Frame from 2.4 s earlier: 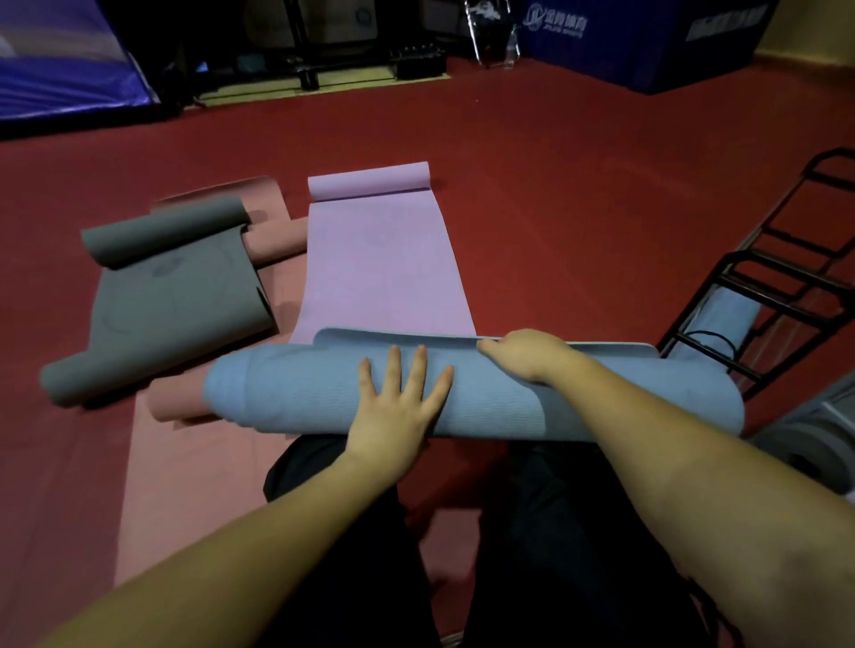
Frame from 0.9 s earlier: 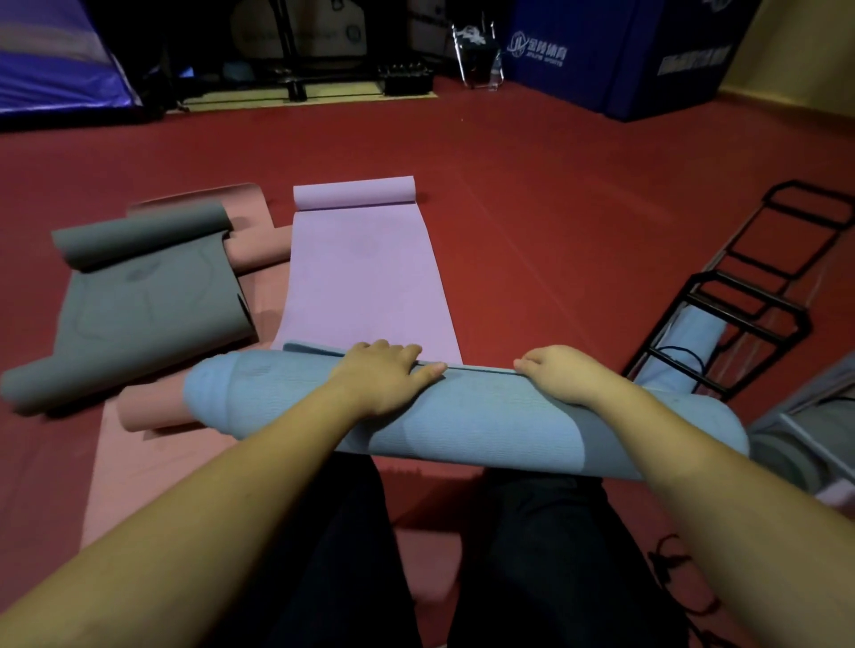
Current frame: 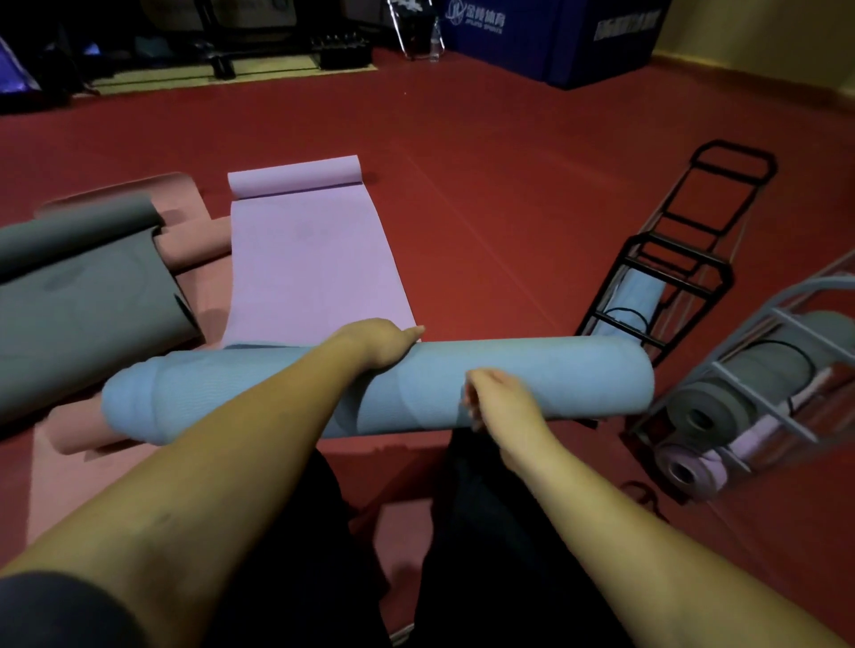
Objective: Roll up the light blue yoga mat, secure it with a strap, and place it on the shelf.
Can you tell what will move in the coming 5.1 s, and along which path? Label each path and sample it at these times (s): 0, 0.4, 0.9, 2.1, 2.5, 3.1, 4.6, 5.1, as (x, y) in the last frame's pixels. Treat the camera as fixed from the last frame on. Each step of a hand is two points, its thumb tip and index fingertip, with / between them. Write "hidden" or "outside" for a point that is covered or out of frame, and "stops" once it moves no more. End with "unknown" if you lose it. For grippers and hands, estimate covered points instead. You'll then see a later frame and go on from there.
light blue yoga mat: (381, 387) (382, 378) (405, 233) (377, 406) (376, 398) (372, 383) (547, 387) (559, 407)
left hand: (421, 326)/(392, 341) (410, 310)/(381, 331) (342, 168)/(386, 207) (342, 329)/(354, 321) (344, 335)/(350, 327) (342, 297)/(348, 294) (585, 362)/(572, 355) (594, 387)/(589, 382)
right hand: (470, 384)/(464, 398) (465, 397)/(444, 389) (441, 254)/(408, 259) (399, 318)/(382, 322) (391, 322)/(383, 316) (384, 303)/(380, 292) (576, 429)/(564, 438) (614, 515)/(616, 515)

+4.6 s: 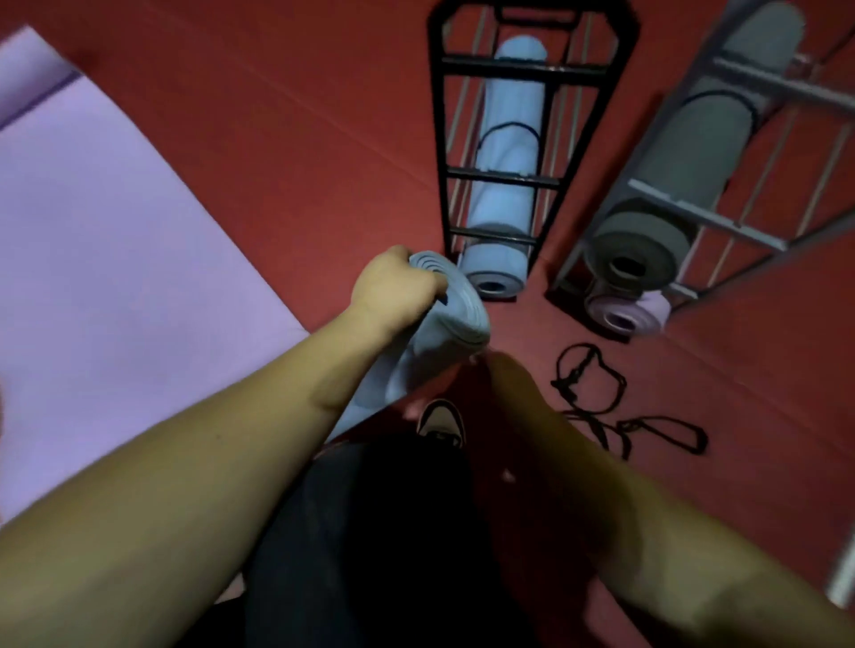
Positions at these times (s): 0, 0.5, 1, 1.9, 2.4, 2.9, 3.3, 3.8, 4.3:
light blue yoga mat: (407, 354) (442, 362) (427, 367) (142, 520) outside outside outside outside outside
black elastic loop strap: (590, 379) (589, 374) (571, 392) (315, 351) outside outside outside outside outside
left hand: (447, 290)/(427, 281) (480, 307)/(473, 297) (471, 312)/(462, 296) (114, 431)/(131, 398) outside outside outside outside outside
right hand: (482, 357)/(475, 366) (562, 402)/(565, 395) (548, 414)/(558, 404) (322, 265)/(318, 268) outside outside outside outside outside

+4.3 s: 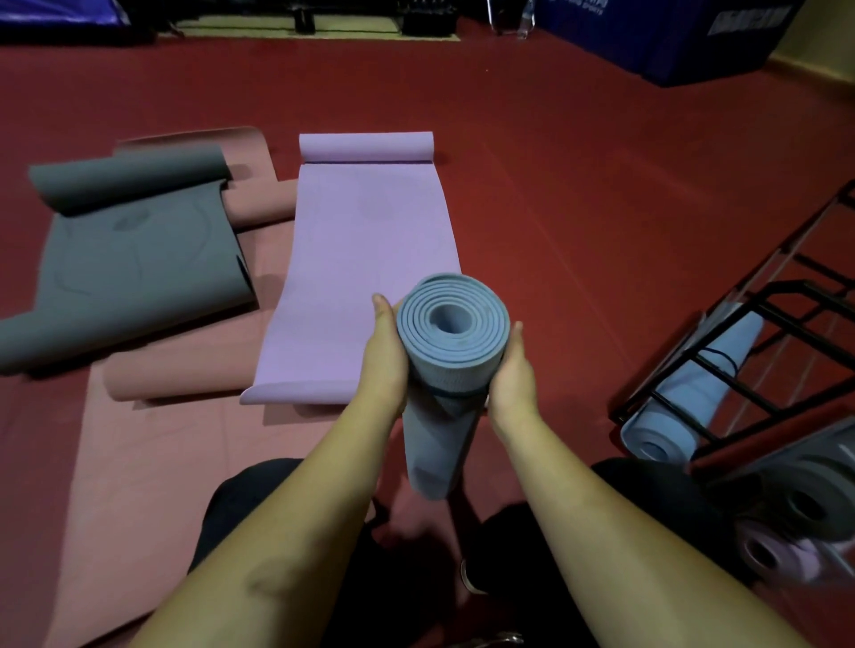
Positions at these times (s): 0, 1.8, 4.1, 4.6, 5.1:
light blue yoga mat: (446, 394) (462, 344) hidden (612, 455) (678, 418)
black elastic loop strap: (449, 394) (448, 416) hidden (639, 434) (702, 390)
left hand: (380, 297)/(425, 309) (408, 367)/(434, 371) unknown
right hand: (509, 323)/(476, 334) (493, 382)/(471, 385) unknown

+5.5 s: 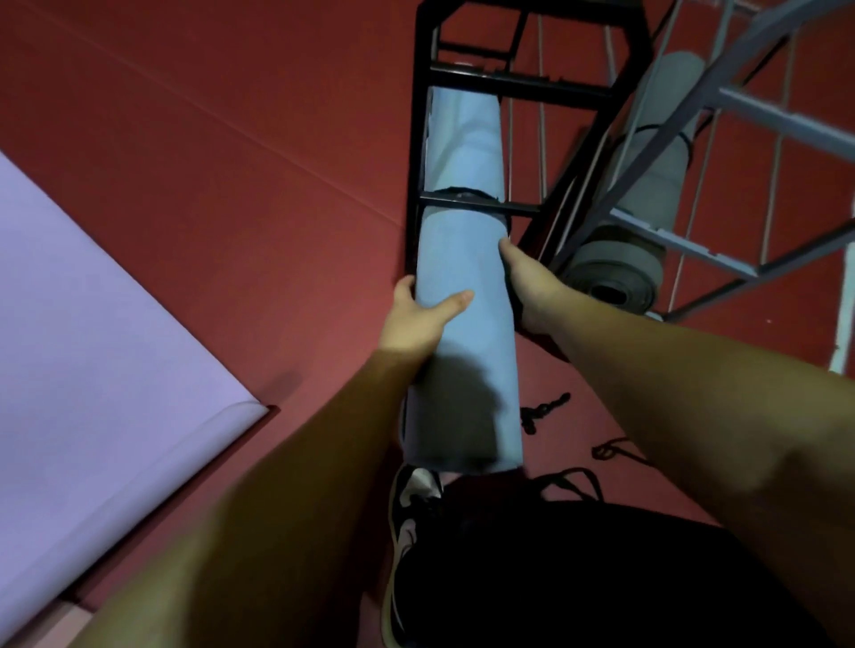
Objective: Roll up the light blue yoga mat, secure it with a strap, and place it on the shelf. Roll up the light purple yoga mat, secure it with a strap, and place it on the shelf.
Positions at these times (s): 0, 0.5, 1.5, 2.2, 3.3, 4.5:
light blue yoga mat: (465, 267) (468, 248) (475, 177) (470, 159) stops
black elastic loop strap: (465, 192) (511, 203) (503, 97) hidden hidden hidden
light purple yoga mat: (94, 381) (94, 381) (94, 381) (94, 381) outside outside
left hand: (471, 292)/(417, 277) (470, 377)/(438, 369) (485, 273)/(449, 274) (393, 279)/(392, 311) outside outside
right hand: (493, 231)/(473, 259) (479, 374)/(493, 352) (490, 275)/(481, 280) (465, 314)/(465, 332) (113, 568)/(108, 525) outside

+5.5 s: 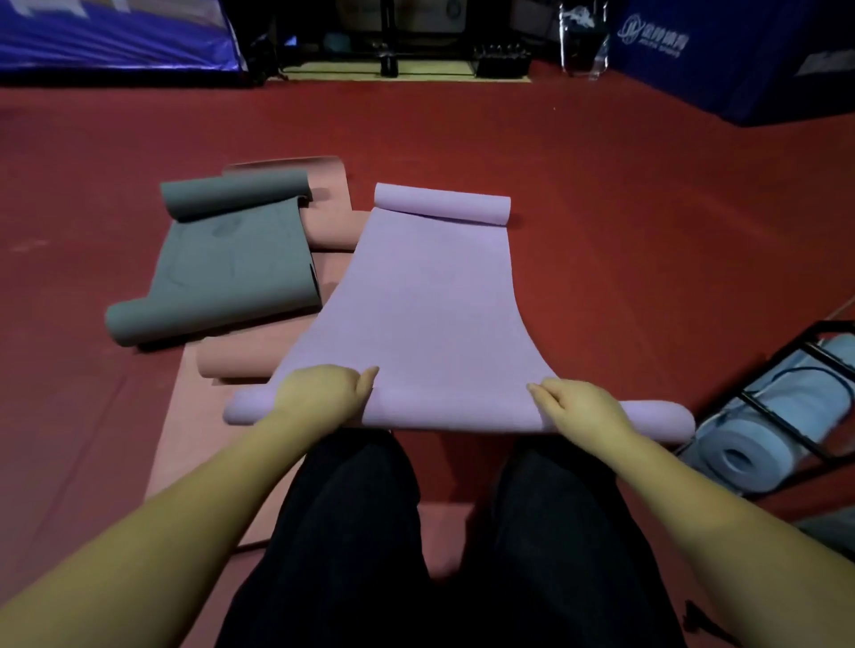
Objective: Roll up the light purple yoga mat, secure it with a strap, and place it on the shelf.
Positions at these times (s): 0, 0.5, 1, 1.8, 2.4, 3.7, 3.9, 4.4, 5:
light purple yoga mat: (430, 314) (428, 326) (433, 331) (424, 336) stops
left hand: (368, 371)/(347, 393) (389, 428)/(361, 436) (391, 412)/(368, 428) (363, 428)/(360, 414) (366, 409)/(352, 433) (349, 408)/(325, 439) (337, 412)/(324, 424) (341, 410)/(330, 418) (374, 457)/(330, 450)
right hand: (531, 389)/(553, 413) (509, 416)/(527, 432) (518, 433)/(543, 441) (514, 424)/(531, 436) (510, 425)/(538, 439) (573, 408)/(589, 441) (566, 418)/(575, 427) (545, 419)/(574, 435) (557, 399)/(593, 435)

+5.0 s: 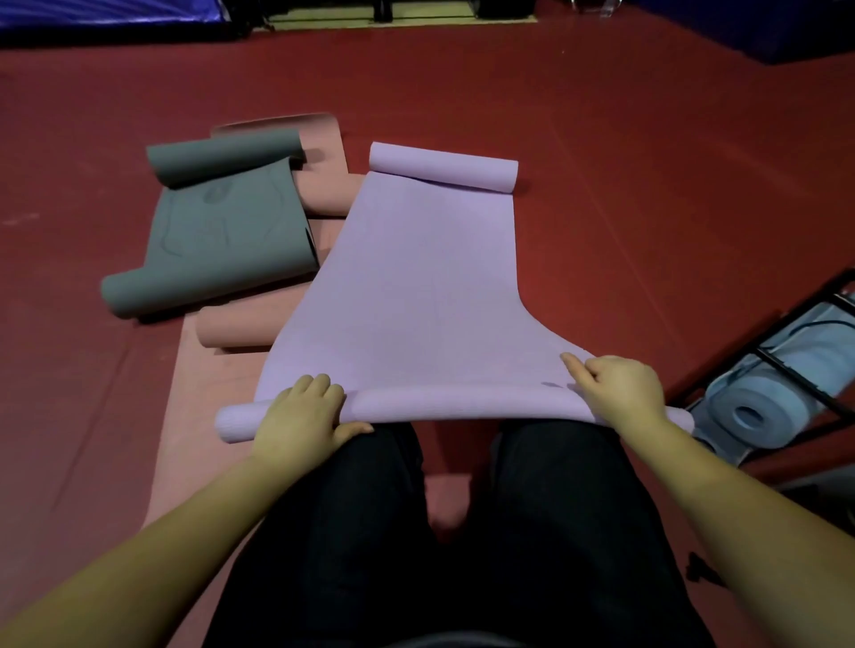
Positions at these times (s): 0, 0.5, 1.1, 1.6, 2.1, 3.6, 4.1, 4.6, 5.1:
left hand: (373, 421)/(328, 415) (373, 390)/(331, 390) (358, 366)/(340, 378) (359, 365)/(337, 377) (356, 380)/(345, 386) (376, 349)/(357, 374) (375, 336)/(349, 352) (366, 347)/(352, 361) (385, 349)/(361, 375)
right hand: (564, 357)/(601, 394) (561, 367)/(587, 393) (537, 370)/(563, 378) (536, 373)/(559, 385) (549, 352)/(578, 381) (538, 373)/(564, 389) (545, 352)/(567, 381) (528, 360)/(552, 362) (535, 350)/(549, 366)

